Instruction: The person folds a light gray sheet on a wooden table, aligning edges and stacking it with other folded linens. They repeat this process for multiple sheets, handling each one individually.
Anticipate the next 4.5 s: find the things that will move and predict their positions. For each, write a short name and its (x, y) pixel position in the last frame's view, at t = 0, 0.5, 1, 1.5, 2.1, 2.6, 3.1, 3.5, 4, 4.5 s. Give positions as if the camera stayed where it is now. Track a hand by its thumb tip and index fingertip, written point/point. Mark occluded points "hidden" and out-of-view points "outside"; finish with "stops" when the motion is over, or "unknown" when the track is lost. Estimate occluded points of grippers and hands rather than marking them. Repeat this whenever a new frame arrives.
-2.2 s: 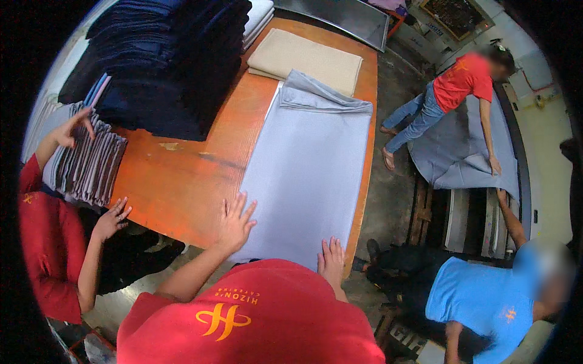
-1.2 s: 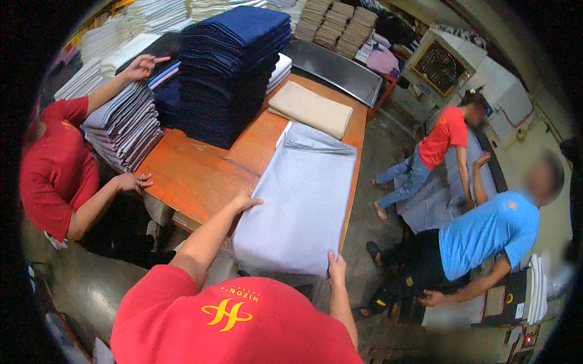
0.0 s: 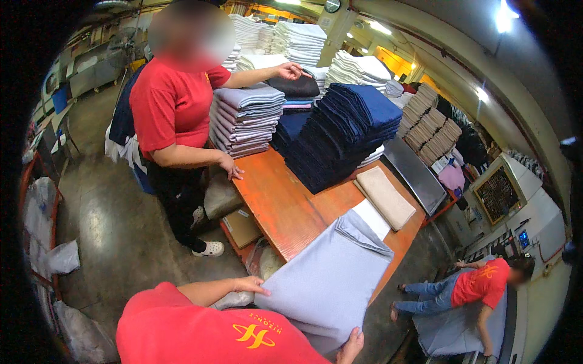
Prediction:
light gray sheet: (323, 282) (323, 285) (320, 285) (329, 288) (411, 266) (393, 221) (387, 209) (338, 253) (336, 255) (326, 254)
left hand: (270, 293)/(271, 293) (264, 303)/(266, 302) (265, 303)/(266, 302) (300, 278)/(301, 273) (394, 188)/(409, 166) (428, 108)/(425, 111) (344, 176)/(338, 171) (268, 265)/(264, 265) (285, 256)/(279, 243) (303, 227)/(296, 222)
right hand: (356, 328)/(352, 328) (353, 331)/(347, 332) (351, 331)/(345, 333) (393, 320)/(386, 317) (494, 345)/(493, 319) (492, 192)/(489, 190) (430, 249)/(422, 251) (340, 314)/(339, 319) (341, 319)/(345, 322) (355, 283)/(359, 286)

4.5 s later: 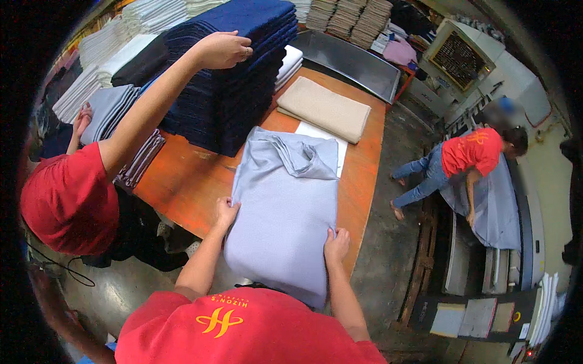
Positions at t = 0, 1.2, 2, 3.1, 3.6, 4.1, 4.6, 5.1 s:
light gray sheet: (282, 217) (284, 198) (286, 199) (286, 198) (296, 177) (319, 124) (281, 238) (288, 256)
left hand: (242, 201)/(234, 198) (261, 139)/(255, 133) (241, 203)/(233, 201) (247, 186)/(235, 185) (255, 102)/(257, 105) (235, 116)/(240, 114) (227, 271)/(228, 262) (218, 284)/(220, 273)
right hand: (332, 231)/(338, 232) (333, 161)/(337, 163) (332, 138)/(337, 137) (330, 169)/(345, 168) (378, 138)/(373, 138) (404, 167)/(392, 161) (329, 283)/(328, 283) (363, 307)/(360, 292)

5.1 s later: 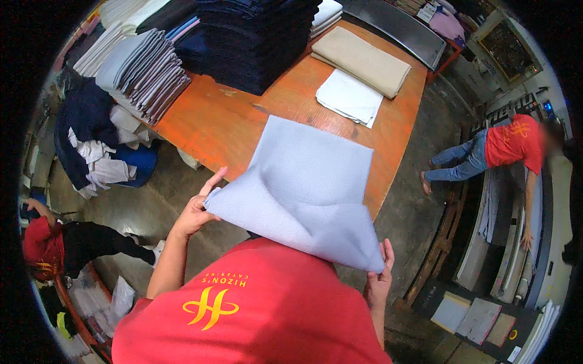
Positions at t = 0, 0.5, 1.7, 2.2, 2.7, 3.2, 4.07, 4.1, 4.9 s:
light gray sheet: (301, 196) (309, 171) (294, 183) (295, 184) (297, 186) (305, 170) (312, 173) (311, 172) (264, 153)
left hand: (222, 218)/(225, 206) (261, 151)/(253, 138) (247, 180)/(241, 166) (245, 178)/(243, 165) (248, 176)/(245, 168) (258, 169)/(254, 164) (262, 157)/(256, 152) (261, 155)/(257, 150) (227, 137)/(227, 138)
right hand: (372, 270)/(373, 253) (368, 180)/(372, 175) (327, 223)/(337, 220) (318, 235)/(325, 222) (349, 198)/(349, 198) (349, 192)/(356, 190) (354, 209)/(353, 217) (353, 209)/(352, 217) (308, 183)/(326, 189)

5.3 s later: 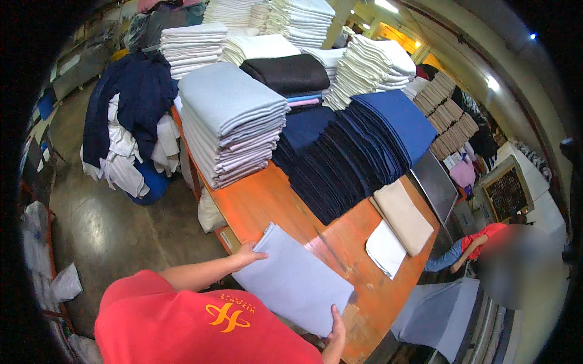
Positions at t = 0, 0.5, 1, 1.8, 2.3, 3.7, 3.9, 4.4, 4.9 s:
light gray sheet: (293, 280) (251, 117) (240, 102) (243, 97) (246, 86) hidden hidden hidden hidden
left hand: (268, 255)/(264, 251) (194, 70)/(199, 58) (188, 75)/(194, 78) (185, 115)/(187, 116) (233, 233)/(237, 227) (386, 362)/(387, 361) (391, 350)/(393, 350) (405, 344)/(402, 345) (429, 330)/(425, 331)
right hand: (333, 307)/(330, 307) (319, 204)/(351, 195) (282, 100)/(285, 111) (285, 117)/(296, 118) outside outside outside outside (414, 363)/(409, 363)

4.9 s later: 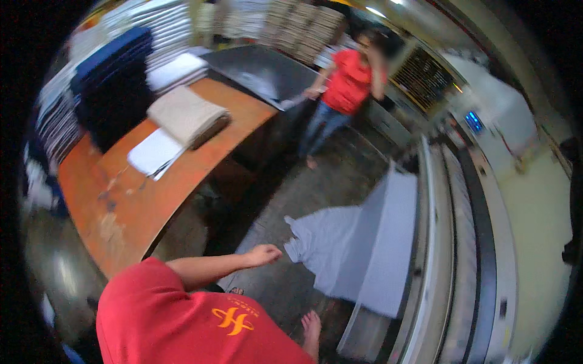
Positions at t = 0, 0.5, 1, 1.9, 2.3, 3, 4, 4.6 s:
light gray sheet: (360, 246) (360, 246) (373, 236) (371, 271) (338, 273) (281, 317) (240, 358) (213, 333)
left hand: (279, 254)/(280, 256) (286, 260)/(286, 261) (318, 281)/(311, 270) (339, 336)/(359, 306) (238, 306)/(242, 290) outside (105, 283)/(115, 268) outside
right hand: (313, 311)/(313, 311) (332, 303)/(328, 305) (349, 272)/(344, 272) (284, 300)/(292, 289) (301, 313)/(300, 293) (227, 362)/(242, 352) outside (172, 359)/(176, 357)

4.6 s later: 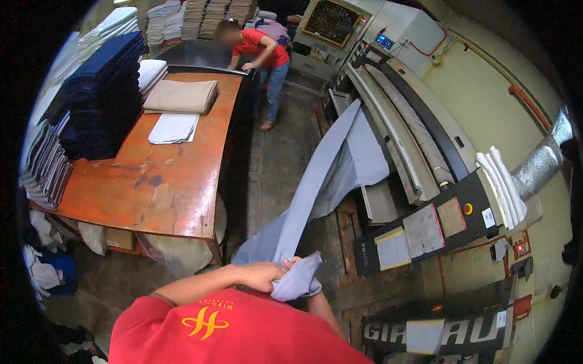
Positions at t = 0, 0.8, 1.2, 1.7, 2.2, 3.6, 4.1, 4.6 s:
light gray sheet: (305, 200) (312, 223) (304, 271) (302, 277) (323, 242) (322, 232) (323, 220) (306, 267)
left hand: (274, 291)/(286, 287) (307, 295)/(312, 292) (333, 306)/(332, 303) (293, 233)/(291, 228) (350, 300)/(353, 299) (352, 218)/(353, 217) (333, 293)/(336, 292) (344, 333)/(346, 328)
right hand: (285, 259)/(286, 258) (307, 307)/(310, 309) (336, 322)/(340, 315) (376, 347)/(377, 344) (373, 354)/(387, 346) (300, 314)/(301, 301) (325, 320)/(331, 313) (364, 349)/(364, 346)

